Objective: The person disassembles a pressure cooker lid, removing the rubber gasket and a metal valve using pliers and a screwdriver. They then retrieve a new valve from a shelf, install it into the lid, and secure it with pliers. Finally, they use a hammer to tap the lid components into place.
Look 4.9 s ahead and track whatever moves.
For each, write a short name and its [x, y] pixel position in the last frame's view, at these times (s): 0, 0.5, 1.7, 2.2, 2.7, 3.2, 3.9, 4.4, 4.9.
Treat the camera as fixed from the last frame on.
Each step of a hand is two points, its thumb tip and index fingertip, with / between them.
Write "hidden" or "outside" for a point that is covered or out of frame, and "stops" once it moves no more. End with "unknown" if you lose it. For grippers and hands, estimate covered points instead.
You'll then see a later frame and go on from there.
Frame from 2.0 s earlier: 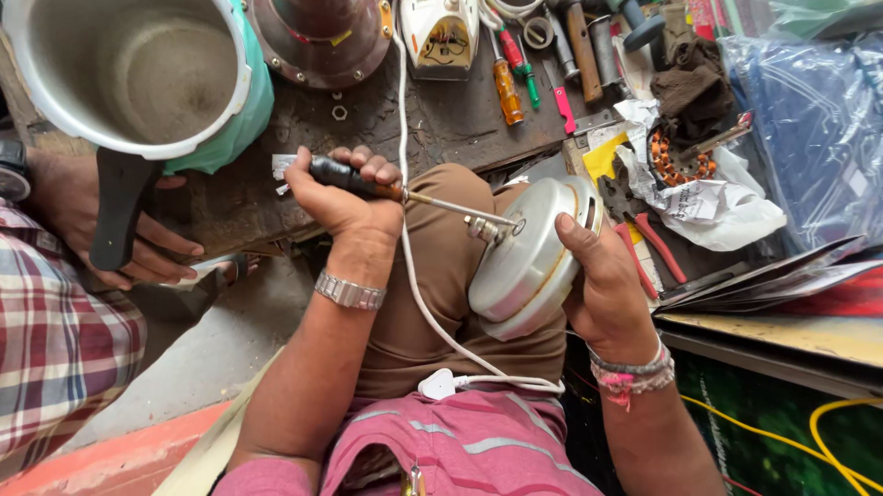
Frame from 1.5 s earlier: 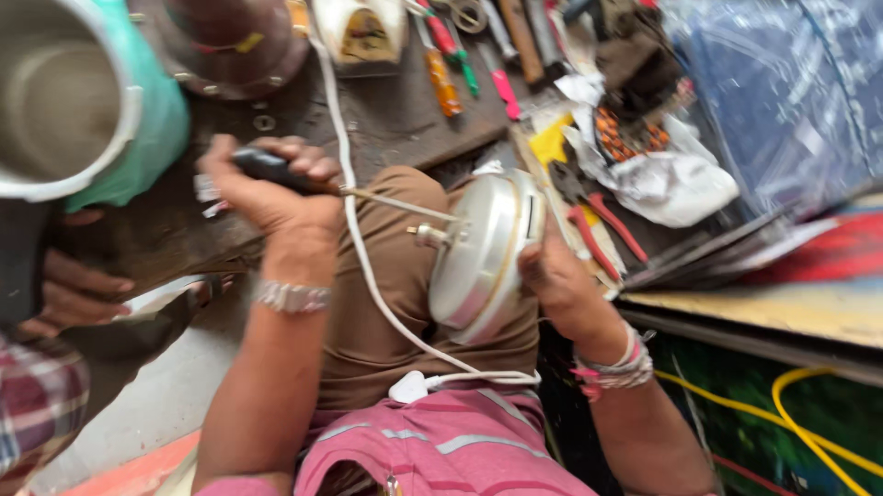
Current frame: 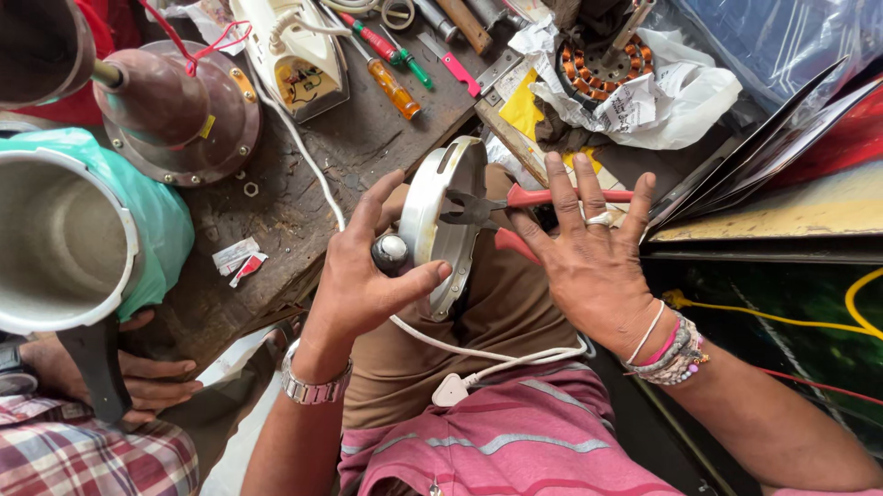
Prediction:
silver pressure cooker lid with black handle: [444, 225] [444, 227] [502, 255] [469, 261] [477, 268] [490, 271] [467, 273] [469, 245] [456, 97]
black-handled screwdriver: [390, 252] [397, 261] [302, 231] [286, 246] [286, 253] [269, 241] [231, 300] [207, 256] [243, 231]
red-handled pliers: [513, 214] [512, 211] [559, 251] [513, 262] [528, 281] [550, 292] [550, 186] hidden hidden
left hand: [442, 270]/[397, 174] [450, 275]/[407, 181] [196, 196]/[237, 201] [166, 230]/[208, 236] [166, 231]/[209, 237] [99, 220]/[175, 227] [324, 306]/[332, 280] [285, 244]/[292, 233] [371, 252]/[335, 180]
right hand: [549, 245]/[515, 207] [532, 247]/[513, 215] [531, 282]/[531, 235] [523, 288]/[508, 260] [552, 313]/[514, 273] [574, 323]/[532, 286] [534, 225]/[551, 159] [483, 206]/[445, 192] [522, 49]/[518, 38]

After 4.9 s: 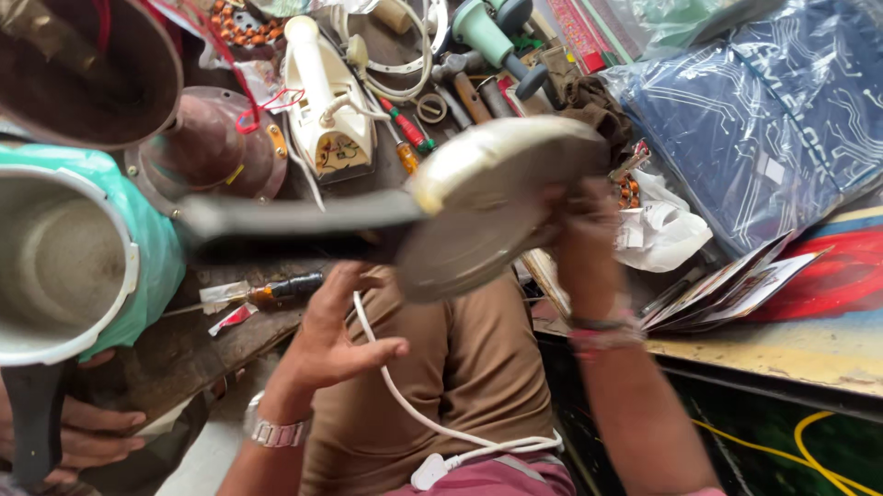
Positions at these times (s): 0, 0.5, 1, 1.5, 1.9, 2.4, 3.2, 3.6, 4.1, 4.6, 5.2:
silver pressure cooker lid with black handle: [490, 207] [337, 217] [376, 162] [382, 161] [420, 176] [454, 167] [375, 190] [387, 183] [381, 187] [386, 193] [362, 185]
wooden-handled hammer: [468, 94] [474, 93] [476, 77] [509, 154] [547, 176] [579, 152] [505, 197] [472, 255] [442, 242] [439, 249] [480, 262]
left hand: [396, 338]/[377, 266] [336, 283]/[302, 256] [352, 223]/[319, 189] [380, 234]/[350, 204] [382, 222]/[391, 205] [342, 205]/[377, 178] [369, 262]/[341, 245] [381, 261]/[343, 235] [379, 265]/[346, 242] [379, 267]/[330, 234] [369, 262]/[345, 247]
right hand: [559, 188]/[557, 179] [486, 119]/[487, 101] [489, 94]/[496, 56] [477, 186]/[490, 172] [500, 207]/[522, 188] [532, 182]/[556, 162] [479, 222]/[501, 215] [473, 284]/[480, 243] [447, 274]/[444, 232] [445, 271]/[438, 229] [479, 282]/[490, 245]

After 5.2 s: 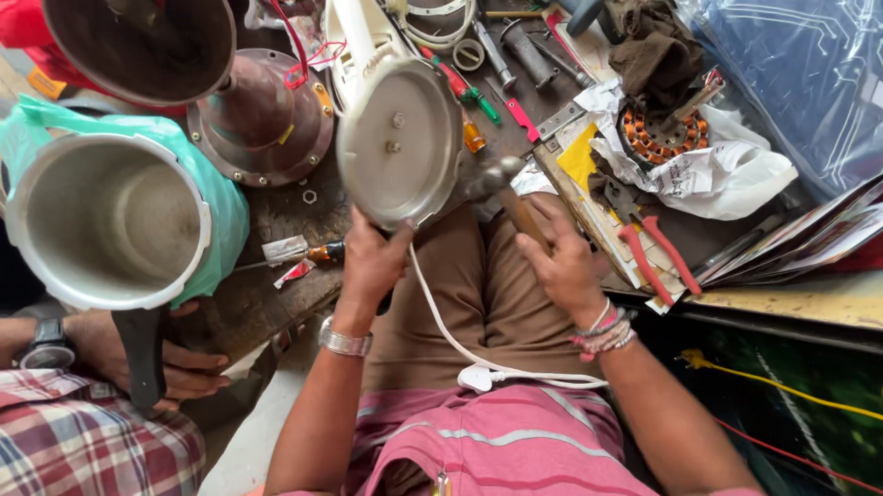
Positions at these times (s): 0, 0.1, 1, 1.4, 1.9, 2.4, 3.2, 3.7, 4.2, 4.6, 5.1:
silver pressure cooker lid with black handle: [399, 143] [395, 136] [427, 142] [423, 153] [430, 155] [401, 158] [433, 176] [447, 189] [455, 139] [454, 123] [465, 108]
wooden-handled hammer: [520, 215] [535, 224] [495, 198] [482, 199] [480, 208] [554, 101] [549, 113] stops
left hand: [408, 219]/[384, 205] [407, 217]/[399, 211] [416, 217]/[386, 190] [417, 220]/[384, 193] [417, 223]/[378, 190] [418, 237]/[423, 235] [456, 255]/[458, 257] [462, 265]/[460, 258] [451, 225]/[448, 213] [444, 196]/[445, 187] [425, 157]/[392, 126]
right hand: [519, 238]/[531, 198] [527, 251]/[542, 215] [499, 236]/[505, 190] [492, 230]/[490, 186] [491, 235]/[489, 194] [557, 129]/[556, 97] [489, 213]/[529, 154] [505, 200]/[523, 148] [504, 264]/[527, 227] [503, 261]/[509, 240] [507, 263]/[508, 246]

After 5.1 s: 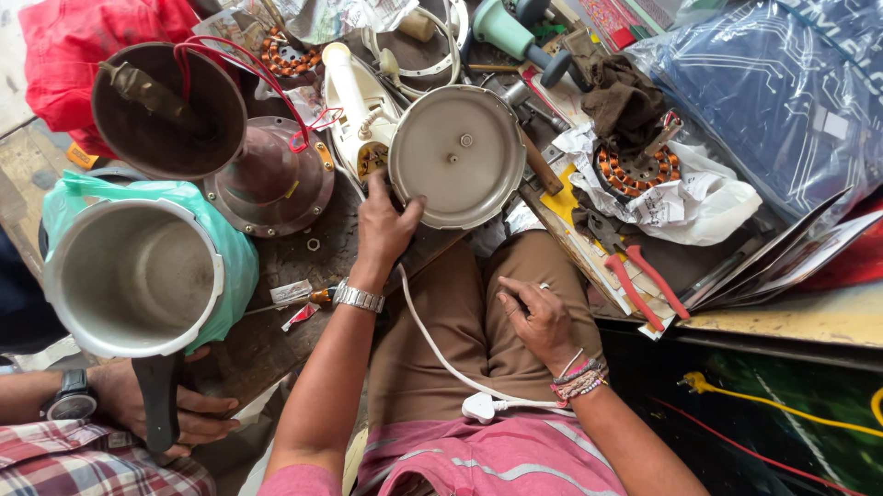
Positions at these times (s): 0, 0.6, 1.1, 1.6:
white power cord with plug: [429, 339] [435, 345] [442, 365] [653, 411]
left hand: [423, 200]/[392, 173] [394, 267]/[385, 254] [497, 434]/[518, 407] [403, 227]/[416, 202]
right hand: [502, 296]/[503, 279] [479, 399]/[474, 375] [642, 412]/[638, 385] outside

